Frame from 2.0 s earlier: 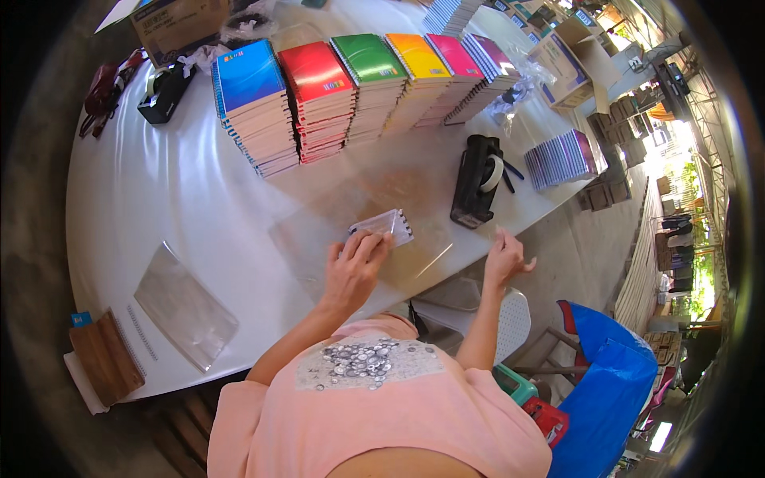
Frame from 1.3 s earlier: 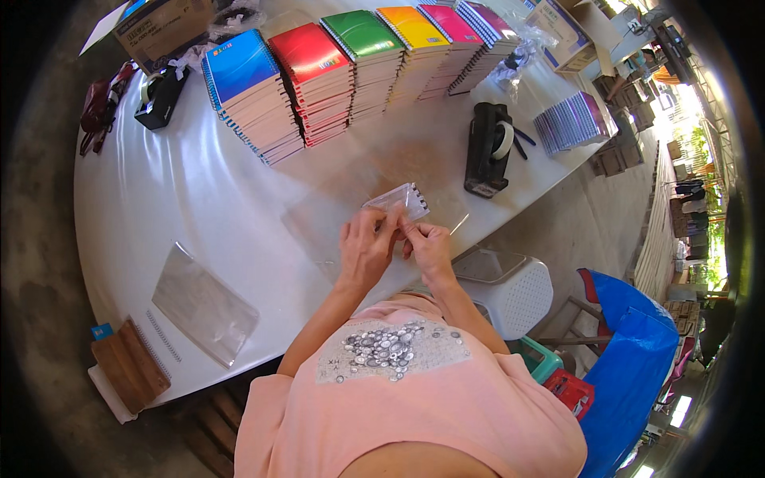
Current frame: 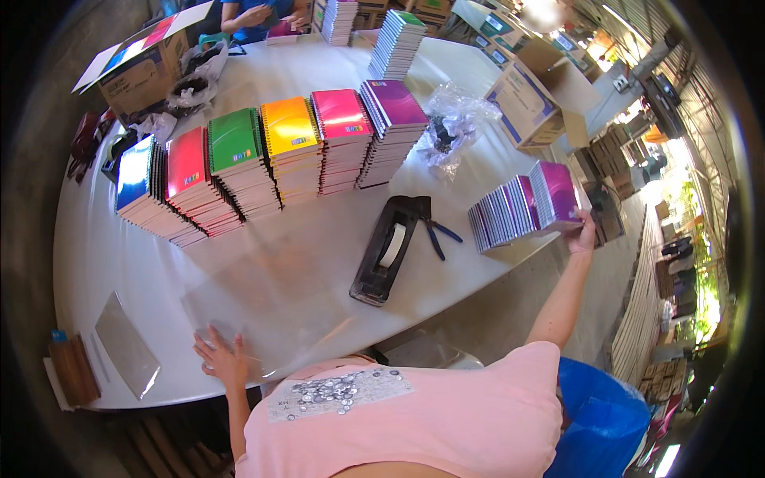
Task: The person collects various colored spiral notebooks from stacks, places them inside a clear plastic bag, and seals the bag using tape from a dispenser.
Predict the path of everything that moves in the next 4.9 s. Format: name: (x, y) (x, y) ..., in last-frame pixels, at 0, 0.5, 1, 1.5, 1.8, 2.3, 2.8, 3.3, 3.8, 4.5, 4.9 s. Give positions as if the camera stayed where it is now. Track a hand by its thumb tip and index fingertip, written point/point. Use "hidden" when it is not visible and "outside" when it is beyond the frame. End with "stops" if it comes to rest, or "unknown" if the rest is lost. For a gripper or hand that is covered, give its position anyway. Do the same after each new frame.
bunch of colored spiral notebooks: hidden hidden (120, 185) (111, 213) (135, 335) (176, 316) (194, 302) (205, 293) (215, 295) (224, 296) (221, 285)
left hand: (244, 338)/(211, 326) (242, 332)/(212, 312) (192, 314)/(158, 303) (121, 286)/(144, 259) (121, 318)/(161, 277) (149, 295)/(188, 272) (187, 309)/(200, 278) (196, 303)/(209, 275) (210, 300)/(221, 279) (212, 299)/(230, 276) (207, 289)/(228, 263)
right hand: (577, 209)/(570, 204) (574, 203)/(575, 193) (226, 191)/(213, 159) (139, 224)/(128, 209) (163, 267)/(131, 251) (211, 165)/(201, 148) (252, 252)/(216, 203) (254, 148)/(250, 128) (262, 164)/(240, 134) (269, 265)/(240, 211) (323, 139)/(319, 117)

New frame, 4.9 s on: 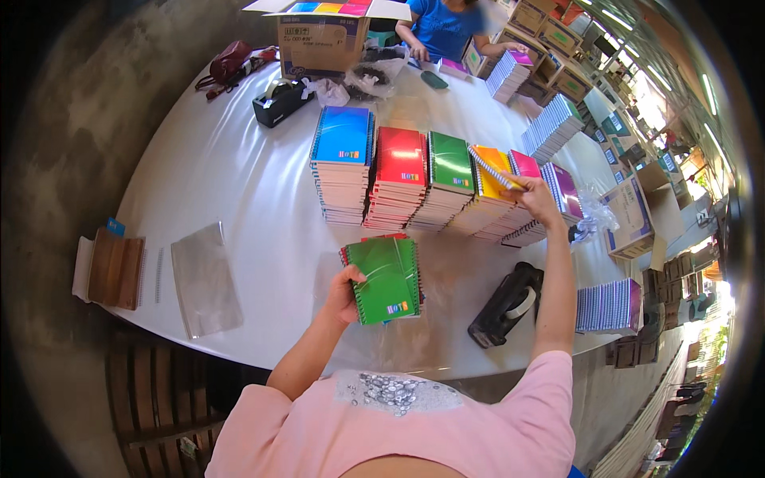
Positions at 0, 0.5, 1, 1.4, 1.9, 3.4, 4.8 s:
bunch of colored spiral notebooks: (384, 280) (414, 272) (423, 278) (429, 279) (427, 280) (395, 337) (397, 319)
left hand: (361, 276)/(388, 260) (382, 265)/(410, 251) (396, 271)/(419, 251) (400, 271)/(424, 251) (394, 272)/(422, 253) (359, 297)/(366, 281) (403, 341)/(378, 297)
right hand: (505, 193)/(505, 173) (420, 334)/(423, 282) (541, 200)/(530, 180) (530, 202)/(527, 182) (510, 270)/(513, 242) (407, 350)/(409, 331) (388, 328)/(413, 295)

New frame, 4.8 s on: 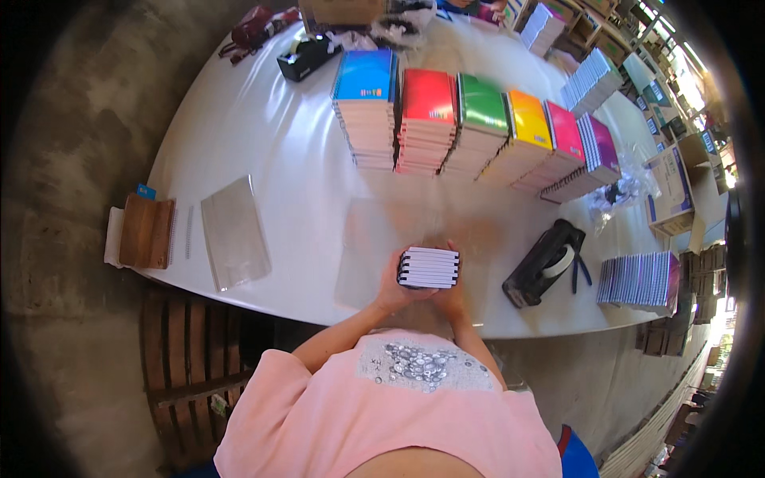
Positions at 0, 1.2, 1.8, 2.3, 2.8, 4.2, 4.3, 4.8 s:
clear plastic wrapping sheet: (412, 257) (412, 257) (403, 271) (411, 273) (407, 269) (414, 258) (415, 255) (414, 268)
left hand: (434, 293)/(410, 245) (387, 280)/(365, 248) (360, 252)/(350, 229) (357, 247)/(348, 245) (373, 276)/(374, 230) (421, 222)/(422, 188) (421, 207)/(418, 183) (405, 282)/(419, 254)
right hand: (420, 279)/(447, 245) (421, 275)/(426, 256) (418, 274)/(423, 254) (416, 273)/(421, 255) (417, 269)/(422, 249) (420, 261)/(457, 243) (421, 260)/(458, 242) (452, 279)/(480, 278)

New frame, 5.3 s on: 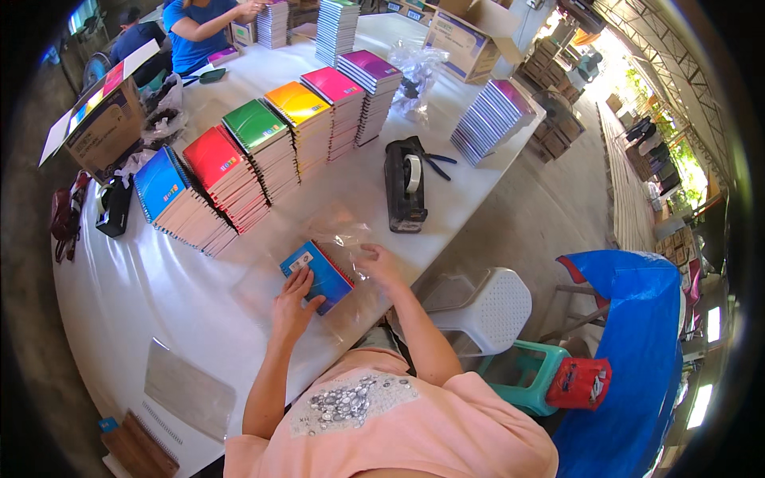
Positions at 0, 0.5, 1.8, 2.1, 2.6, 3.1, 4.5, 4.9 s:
clear plastic wrapping sheet: (338, 263) (331, 265) (326, 283) (317, 283) (326, 281) stops
left hand: (320, 300)/(308, 273) (320, 299)/(306, 274) (326, 305)/(314, 272) (334, 295)/(305, 266) (341, 289)/(303, 260) (325, 290)/(309, 261) (329, 287)/(307, 256) (329, 286)/(293, 253)
right hand: (357, 265)/(362, 248) (365, 253)/(369, 244) (329, 268)/(295, 264) (331, 270)/(324, 268) (327, 278)/(295, 270) (365, 239)/(342, 218) (313, 276)/(301, 224) (334, 275)/(327, 234)

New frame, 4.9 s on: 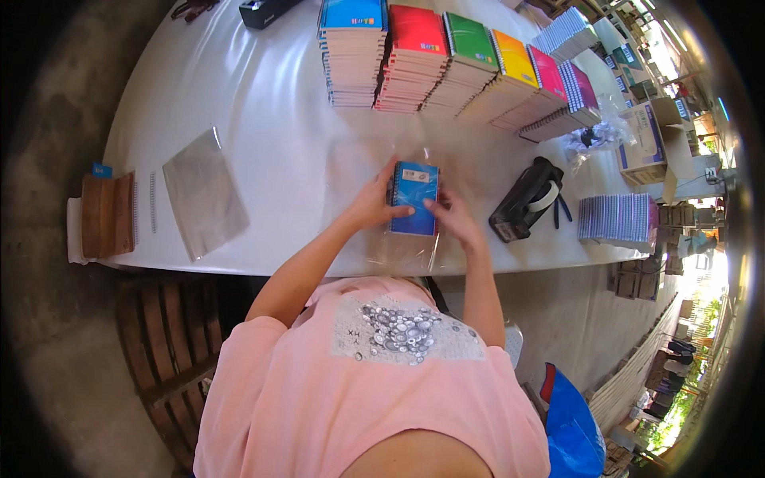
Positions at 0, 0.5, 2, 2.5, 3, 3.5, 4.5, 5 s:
clear plastic wrapping sheet: (415, 209) (411, 201) (413, 202) (417, 202) (418, 203) (417, 201) (412, 192) (411, 201)
left hand: (411, 216)/(406, 164) (408, 234)/(374, 163) (417, 169)/(421, 170) (396, 242)/(415, 202) (386, 239)/(423, 208) (371, 242)/(422, 218) (419, 223)/(420, 196) (414, 206)/(409, 197)
right hand: (422, 212)/(444, 176) (433, 221)/(442, 185) (428, 225)/(418, 208) (521, 224)/(531, 215) (530, 230)/(530, 226) (457, 204)/(470, 153) (429, 220)/(428, 200) (428, 204)/(431, 190)

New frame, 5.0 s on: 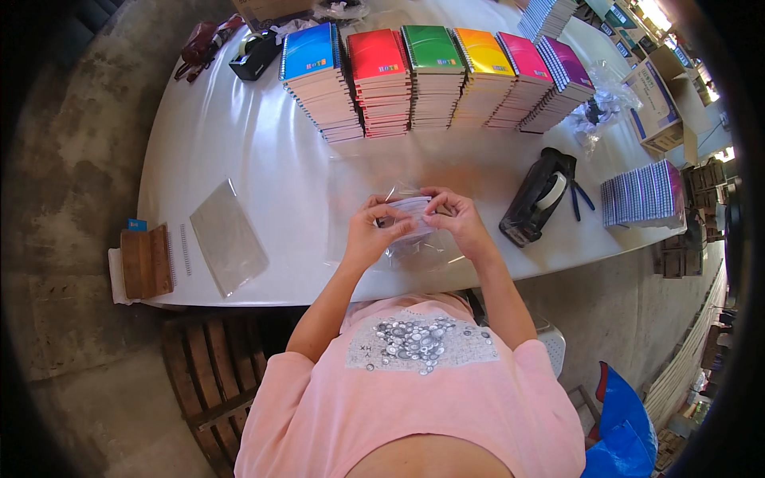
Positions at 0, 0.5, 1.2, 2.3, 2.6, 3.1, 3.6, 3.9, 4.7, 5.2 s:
bunch of colored spiral notebooks: (408, 221) (408, 221) (406, 223) (410, 219) (412, 219) (412, 217) (419, 218) (427, 212) (408, 222) (408, 224)
clear plastic wrapping sheet: (408, 221) (408, 221) (406, 223) (410, 219) (412, 219) (412, 217) (419, 218) (443, 214) (408, 222) (408, 227)
left hand: (412, 226)/(406, 217) (397, 198)/(398, 189) (402, 209)/(401, 197) (402, 240)/(412, 227) (404, 243)/(419, 226) (408, 240)/(403, 215) (422, 240)/(426, 194) (397, 238)/(384, 178) (386, 273)/(361, 223) (391, 269)/(397, 226)
right hand: (424, 221)/(427, 207) (421, 213)/(415, 192) (418, 209)/(417, 197) (547, 224)/(535, 220) (536, 262)/(543, 266) (418, 220)/(409, 241) (407, 246)/(411, 251) (403, 262)/(399, 238) (441, 272)/(436, 229) (432, 257)/(408, 236)

